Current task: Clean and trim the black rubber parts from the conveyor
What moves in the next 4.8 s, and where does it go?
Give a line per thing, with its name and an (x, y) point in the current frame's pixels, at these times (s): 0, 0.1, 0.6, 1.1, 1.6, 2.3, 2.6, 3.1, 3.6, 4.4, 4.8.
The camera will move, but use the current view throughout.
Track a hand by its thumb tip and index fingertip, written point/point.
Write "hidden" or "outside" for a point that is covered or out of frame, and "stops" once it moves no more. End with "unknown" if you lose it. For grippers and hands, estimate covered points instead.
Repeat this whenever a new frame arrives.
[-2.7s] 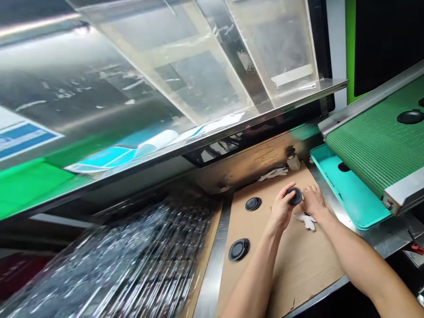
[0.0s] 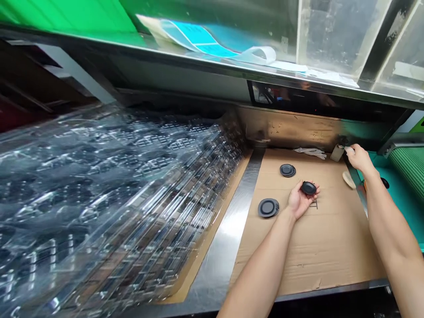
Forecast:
round black rubber part: (308, 188) (309, 187) (310, 188) (312, 189) (316, 201) (316, 203) (317, 202) (310, 195) (314, 198) hidden hidden
white wiping cloth: (349, 151) (351, 147) (344, 147) (344, 155) (320, 193) (319, 192) (320, 192) (321, 195) (316, 202) (320, 196) (321, 198)
left hand: (303, 180)/(312, 182) (304, 180)/(312, 181) (305, 179)/(313, 181) (306, 178)/(319, 184) (315, 183)/(324, 199) (316, 183)/(323, 200) (317, 184)/(323, 202) (304, 178)/(318, 190) (311, 181)/(317, 194) unknown
right hand: (350, 151)/(348, 149) (349, 146)/(348, 144) (346, 147)/(343, 145) (343, 150)/(341, 151) (322, 194)/(318, 194) (321, 195)/(319, 196) (320, 196)/(319, 197) (321, 196)/(318, 192) (315, 201)/(312, 204) (321, 197)/(317, 196) (317, 200)/(314, 201)

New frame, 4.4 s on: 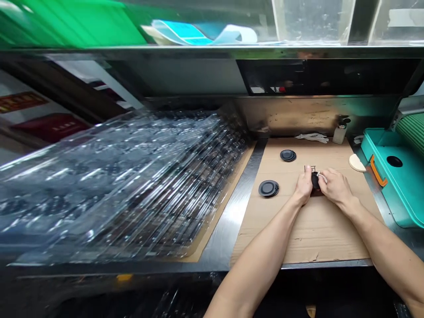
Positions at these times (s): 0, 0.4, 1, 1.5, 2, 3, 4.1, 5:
white wiping cloth: (322, 178) (318, 178) (329, 174) (314, 182) (314, 188) (326, 176) (315, 177) (326, 176)
right hand: (321, 178)/(318, 178) (315, 178)/(313, 180) (324, 170)/(322, 170) (313, 181)/(310, 183) (311, 187)/(308, 189) (321, 175)/(320, 177) (312, 177)/(309, 178) (323, 174)/(322, 178)

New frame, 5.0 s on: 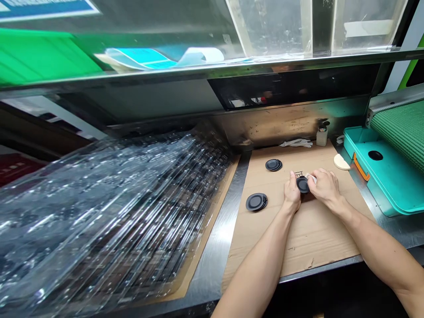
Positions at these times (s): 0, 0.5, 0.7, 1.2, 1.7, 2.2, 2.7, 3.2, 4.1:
round black rubber part: (303, 185) (298, 183) (296, 181) (293, 180) (296, 177) (291, 179) (299, 180) stops
white wiping cloth: (311, 179) (308, 185) (302, 190) (320, 194) (320, 194) (313, 196) (298, 187) (302, 183) hidden
left hand: (292, 169)/(304, 180) (287, 169)/(302, 175) (283, 170)/(299, 174) (281, 172)/(297, 172) (283, 169)/(297, 169) (281, 171)/(295, 171) (293, 173)/(302, 174) (298, 173)/(299, 177) (299, 173)/(300, 178)
right hand: (310, 177)/(309, 181) (305, 185)/(304, 188) (300, 189)/(299, 190) (321, 168)/(322, 167) (337, 164)/(340, 158) (312, 194)/(313, 196) (301, 187)/(298, 190) (301, 182)/(297, 184) (300, 188)/(296, 191)

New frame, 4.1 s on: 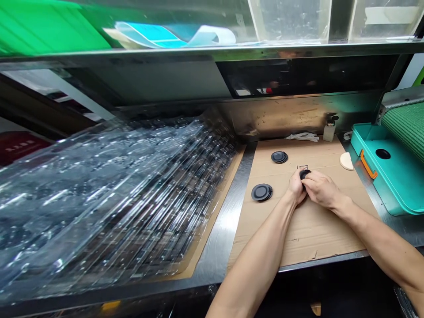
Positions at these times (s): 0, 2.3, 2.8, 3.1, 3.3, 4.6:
round black rubber part: hidden outside outside outside outside (309, 177)

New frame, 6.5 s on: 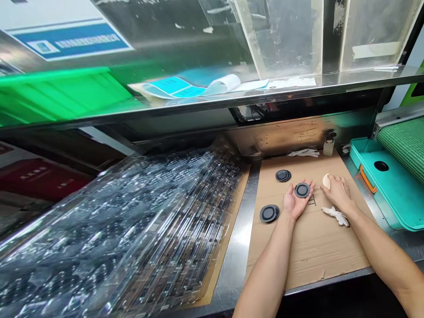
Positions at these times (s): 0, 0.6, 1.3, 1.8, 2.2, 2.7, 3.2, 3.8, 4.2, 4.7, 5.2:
round black rubber part: (302, 190) (304, 190) (306, 193) (304, 188) (299, 188) (295, 189) (307, 192) (306, 193) (308, 194) (312, 199) (313, 199)
white wiping cloth: (336, 215) (336, 215) (336, 215) (336, 215) (336, 215) (328, 205) (310, 186) (317, 186) (322, 187) hidden hidden
cream half-round sponge: (327, 181) (305, 195) (314, 191) (310, 182) (326, 180) (341, 183) stops
left hand: (293, 183)/(303, 179) (299, 183)/(308, 181) (300, 185)/(309, 184) (299, 184)/(309, 179) (293, 183)/(299, 179) (291, 186)/(299, 181) (302, 185)/(310, 181) (304, 185)/(312, 182) (303, 184)/(316, 187) (310, 185)/(318, 198) (311, 185)/(319, 200)
right hand: (324, 185)/(326, 178) (310, 199)/(309, 204) (310, 198)/(309, 201) (303, 195)/(300, 190) (320, 189)/(323, 185) (318, 198)/(322, 201) (310, 188)/(309, 191) (311, 189)/(310, 191) (320, 179)/(319, 179) (315, 190)/(315, 194) (315, 191)/(314, 195)

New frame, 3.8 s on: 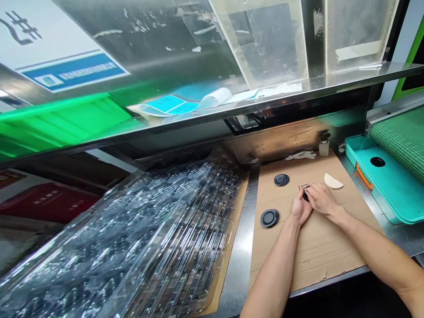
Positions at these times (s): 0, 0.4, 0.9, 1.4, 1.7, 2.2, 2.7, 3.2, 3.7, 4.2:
round black rubber part: (306, 194) (308, 195) (312, 200) (313, 200) (313, 200) (302, 194) (302, 190) stops
white wiping cloth: (314, 187) (318, 187) hidden hidden hidden (338, 203) stops
cream half-round sponge: (333, 182) (333, 182) (333, 182) (333, 182) (333, 182) (328, 179) (302, 196) (324, 178) (328, 175) (329, 176)
left hand: (303, 187)/(310, 183) (301, 186)/(314, 187) (308, 186)/(317, 198) (309, 186)/(318, 200) (309, 187)/(319, 200) (296, 188)/(309, 186) (296, 186)/(306, 184) (297, 185)/(306, 184) (319, 194)/(300, 181) (309, 188)/(305, 188)
right hand: (310, 190)/(309, 192) (317, 179)/(316, 180) (314, 191)/(313, 195) (313, 191)/(313, 195) (313, 192)/(313, 196) (324, 180)/(328, 186) (306, 197)/(303, 194) (321, 184)/(321, 182) (328, 178)/(330, 172) (328, 177)/(330, 172)

